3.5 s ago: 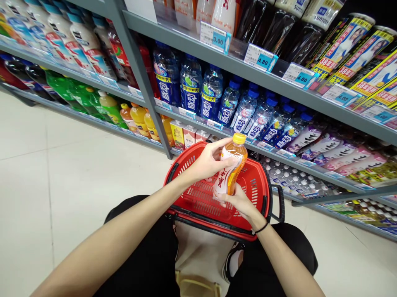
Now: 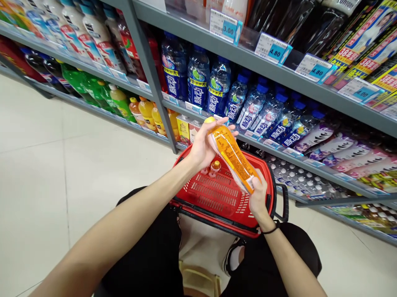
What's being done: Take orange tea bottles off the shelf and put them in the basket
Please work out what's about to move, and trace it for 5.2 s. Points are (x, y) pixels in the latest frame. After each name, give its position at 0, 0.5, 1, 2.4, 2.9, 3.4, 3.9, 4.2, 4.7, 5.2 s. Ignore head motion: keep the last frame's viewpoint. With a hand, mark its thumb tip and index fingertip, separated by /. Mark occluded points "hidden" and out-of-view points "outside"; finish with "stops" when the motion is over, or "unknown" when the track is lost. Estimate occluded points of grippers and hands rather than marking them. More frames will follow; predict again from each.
orange tea bottle with yellow cap: (233, 157) (231, 159) (222, 163) hidden hidden hidden (232, 179) stops
orange tea bottle with yellow cap: (236, 8) (236, 8) (236, 8) (236, 8) (236, 8) (236, 8) (236, 8) outside outside (249, 85)
left hand: (216, 121)/(228, 118) (219, 125)/(229, 121) (227, 137)/(226, 140) unknown
right hand: (250, 176)/(246, 176) (251, 171)/(228, 183) (229, 180)/(226, 171) (277, 174)/(280, 175) (240, 194)/(239, 196) (244, 199)/(238, 199) (240, 203)/(234, 200) (238, 203)/(233, 200) (238, 200)/(232, 199) (263, 166)/(247, 164)

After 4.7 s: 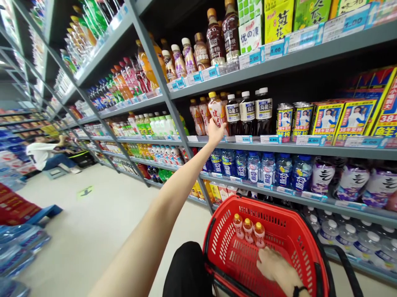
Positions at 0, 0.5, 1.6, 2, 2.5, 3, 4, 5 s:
orange tea bottle with yellow cap: (218, 115) (234, 159) (246, 214) (254, 220) (251, 215) (248, 212) (252, 217) (252, 218)
left hand: (224, 123)/(218, 119) (241, 166)/(236, 158) (254, 221)/(240, 189) (252, 229)/(248, 197) (252, 221)/(244, 194) (249, 217)/(241, 190) (251, 226)/(241, 194) (251, 224)/(242, 193)
right hand: (262, 260)/(260, 260) (263, 213)/(255, 213) (256, 218)/(248, 222) (258, 222)/(245, 233) (258, 220)/(248, 232) (256, 220)/(247, 231) (257, 222)/(243, 230) (257, 223)/(242, 232)

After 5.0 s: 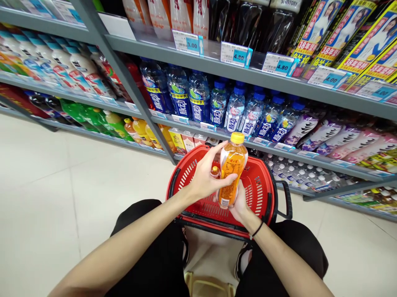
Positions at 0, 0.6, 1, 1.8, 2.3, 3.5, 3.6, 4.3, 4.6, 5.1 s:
orange tea bottle with yellow cap: (231, 171) (231, 170) (231, 170) (227, 166) (217, 158) (219, 159) (219, 158) (209, 161) (210, 165) (212, 165)
left hand: (234, 178)/(226, 143) (236, 178)/(227, 143) (236, 177)/(228, 143) (229, 163)/(220, 140) (212, 143)/(204, 139) (218, 151)/(203, 139) (217, 149)/(205, 138) (177, 129)/(204, 130) (177, 130)/(200, 129) (185, 134)/(203, 131)
right hand: (235, 175)/(216, 184) (235, 175)/(218, 184) (234, 175)/(217, 184) (233, 175)/(220, 183) (238, 174)/(218, 184) (236, 176)/(216, 185) (238, 176)/(218, 179) (218, 192)/(230, 165) (220, 192)/(236, 170) (222, 191)/(236, 172)

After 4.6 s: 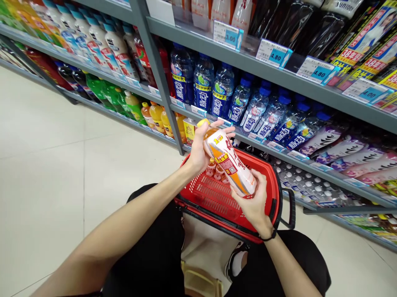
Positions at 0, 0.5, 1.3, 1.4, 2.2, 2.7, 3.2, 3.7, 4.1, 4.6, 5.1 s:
orange tea bottle with yellow cap: (228, 160) (231, 160) (231, 166) (232, 166) (230, 165) (230, 165) (229, 164) (230, 160) (237, 156) (246, 159) (247, 160)
left hand: (207, 121)/(224, 123) (215, 126)/(228, 126) (225, 136)/(230, 130) (224, 135)/(229, 131) (223, 136)/(229, 133) (224, 136)/(229, 133) (224, 137)/(229, 132) (219, 131)/(231, 127) (224, 138)/(230, 125) (234, 146)/(235, 128) (237, 145)/(237, 127)
right hand: (232, 188)/(251, 170) (234, 188)/(252, 171) (227, 198)/(247, 180) (226, 198)/(247, 181) (226, 197)/(245, 181) (226, 197)/(245, 181) (226, 196)/(244, 180) (230, 194)/(242, 174) (251, 181)/(236, 177) (258, 174)/(237, 182) (259, 176)/(234, 190)

